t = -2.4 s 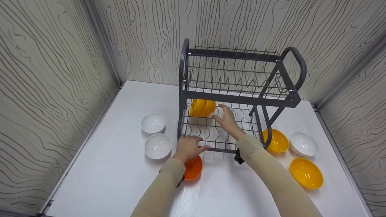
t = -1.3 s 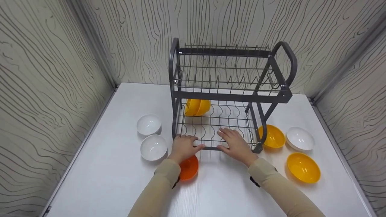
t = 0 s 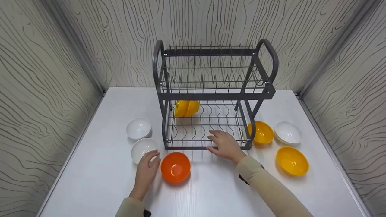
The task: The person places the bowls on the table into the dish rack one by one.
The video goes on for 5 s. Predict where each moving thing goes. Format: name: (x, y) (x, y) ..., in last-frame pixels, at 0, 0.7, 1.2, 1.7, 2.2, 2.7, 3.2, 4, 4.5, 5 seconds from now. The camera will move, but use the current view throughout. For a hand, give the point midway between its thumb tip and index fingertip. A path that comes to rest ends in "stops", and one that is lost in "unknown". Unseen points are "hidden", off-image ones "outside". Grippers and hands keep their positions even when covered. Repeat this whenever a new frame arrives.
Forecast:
orange bowl: (176, 167) (176, 167) (178, 169) (182, 170) (192, 165) (191, 163) (187, 162) (186, 156) (191, 147) (193, 141)
left hand: (165, 160) (169, 174) (172, 176) (175, 177) (185, 173) (185, 171) (181, 170) (181, 167) (177, 153) (182, 152)
right hand: (212, 147) (212, 147) (212, 148) (213, 145) (207, 160) (205, 161) (202, 162) (200, 155) (204, 147) (204, 142)

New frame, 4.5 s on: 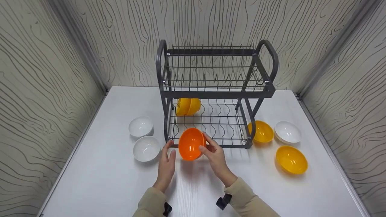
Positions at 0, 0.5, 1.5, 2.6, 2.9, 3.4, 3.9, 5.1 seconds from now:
orange bowl: (192, 144) (194, 138) (188, 129) (185, 127) (183, 125) stops
right hand: (205, 144) (205, 140) (193, 131) (186, 129) (184, 128) (182, 128) (184, 129) (185, 129)

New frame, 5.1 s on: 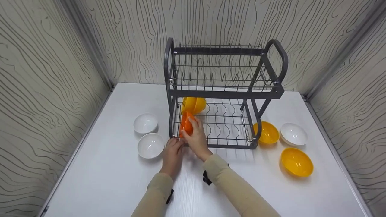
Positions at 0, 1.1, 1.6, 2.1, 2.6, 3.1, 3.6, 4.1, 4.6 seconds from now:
large yellow bowl: (297, 162) (297, 162) (297, 162) (297, 162) (299, 163) (298, 162) (296, 163) (294, 162) (290, 155)
right hand: (190, 128) (220, 127) (269, 137) (282, 159) (285, 165) (285, 172) (286, 171) (284, 171) (280, 165)

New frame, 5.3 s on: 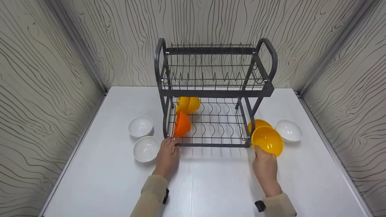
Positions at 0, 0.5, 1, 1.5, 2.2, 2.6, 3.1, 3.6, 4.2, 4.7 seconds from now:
large yellow bowl: (268, 142) (253, 139) (236, 142) (220, 148) (212, 153) (209, 152) (207, 149) stops
left hand: (183, 149) (186, 151) (196, 154) (202, 153) stops
right hand: (259, 154) (245, 154) (231, 158) (217, 166) (210, 173) (210, 169) (219, 159) (217, 156) (213, 156) (212, 157)

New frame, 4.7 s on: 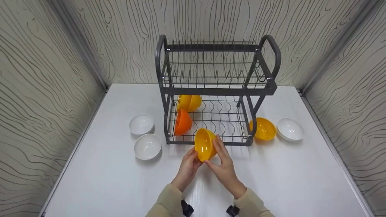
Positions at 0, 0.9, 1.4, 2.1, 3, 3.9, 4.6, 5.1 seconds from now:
large yellow bowl: (206, 145) (209, 138) (209, 136) (205, 126) (199, 121) (194, 121) stops
left hand: (203, 151) (190, 146) stops
right hand: (213, 155) (213, 150) (211, 147) (209, 135) (202, 126) (197, 127) (197, 130) (196, 131)

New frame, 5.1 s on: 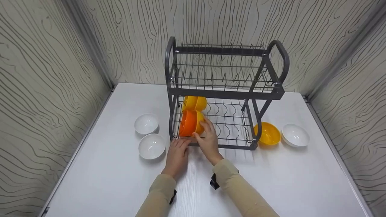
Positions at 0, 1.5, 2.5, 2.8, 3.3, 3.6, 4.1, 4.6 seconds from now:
right hand: (201, 132) (215, 137) (252, 150) (267, 147) (271, 144) (275, 142) (285, 143) (290, 144)

